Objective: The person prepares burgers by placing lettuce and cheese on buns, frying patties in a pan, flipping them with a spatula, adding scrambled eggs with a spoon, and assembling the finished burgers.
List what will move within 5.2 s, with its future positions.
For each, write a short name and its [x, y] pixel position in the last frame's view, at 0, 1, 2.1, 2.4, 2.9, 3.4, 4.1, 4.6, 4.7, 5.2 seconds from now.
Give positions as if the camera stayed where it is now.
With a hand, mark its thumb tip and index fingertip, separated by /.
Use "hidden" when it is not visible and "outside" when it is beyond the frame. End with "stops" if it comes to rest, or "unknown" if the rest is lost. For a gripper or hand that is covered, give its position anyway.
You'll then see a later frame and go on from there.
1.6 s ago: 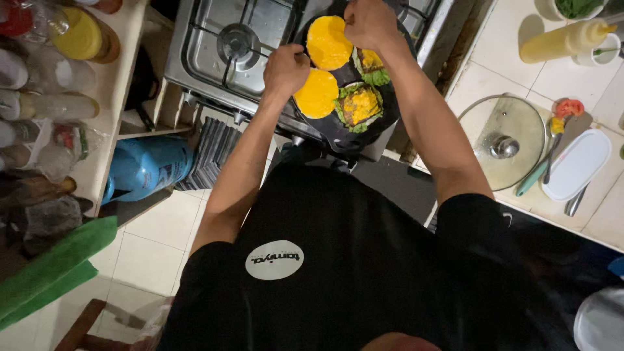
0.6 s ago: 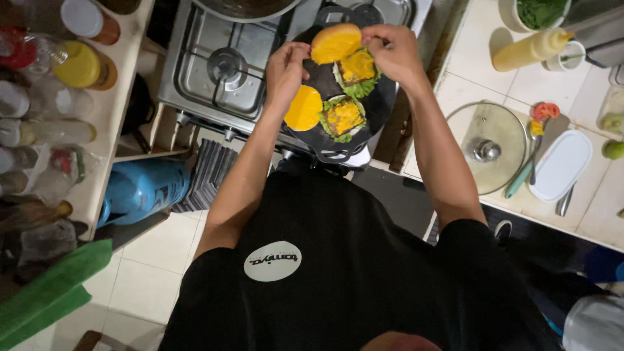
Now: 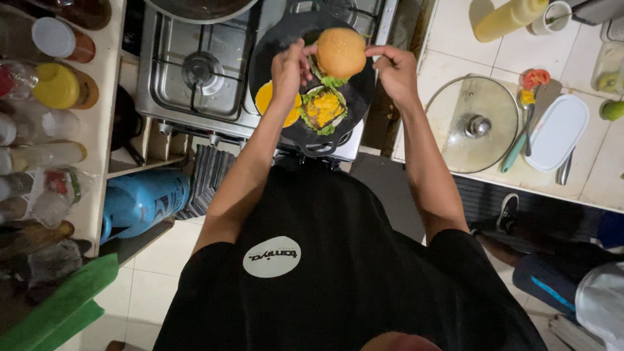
burger bun top with cheese sauce: [276, 103] [276, 103] [278, 102] [277, 102] [280, 86] [318, 90] [333, 104] [327, 106] stops
left hand: [298, 41]/[304, 68] [300, 53]/[309, 52] [266, 81]/[269, 86] [267, 80]/[267, 85] [257, 74]/[263, 69] [289, 75]/[293, 80] [311, 97]/[303, 90] [307, 105]/[299, 98] stops
right hand: [382, 60]/[366, 53] [376, 68]/[363, 55] [286, 139]/[291, 126] [286, 135]/[291, 125] [296, 130]/[302, 109] [342, 130]/[345, 106] [357, 123]/[357, 112] [342, 122]/[349, 107] [342, 125]/[348, 108] [347, 128]/[350, 108]

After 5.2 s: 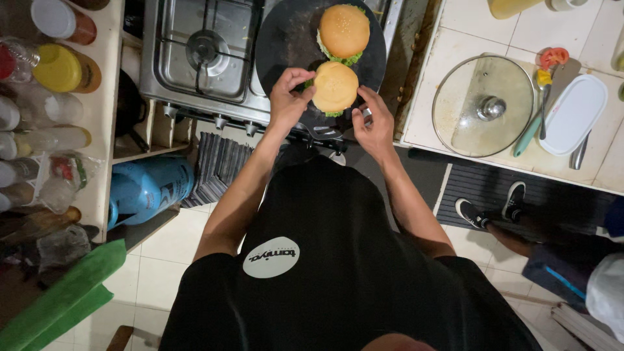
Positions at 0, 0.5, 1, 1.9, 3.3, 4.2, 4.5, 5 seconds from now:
left hand: [315, 87]/[308, 75] [276, 106]/[274, 103] [189, 201]/[187, 202] [159, 269]/[153, 266] [327, 79]/[309, 55] [326, 76]/[313, 55] stops
right hand: [356, 110]/[360, 89] [412, 147]/[419, 103] [288, 346]/[254, 331] [88, 301]/[77, 307] [341, 83]/[360, 88] [342, 83]/[360, 94] [341, 78]/[350, 92] [341, 78]/[347, 93]

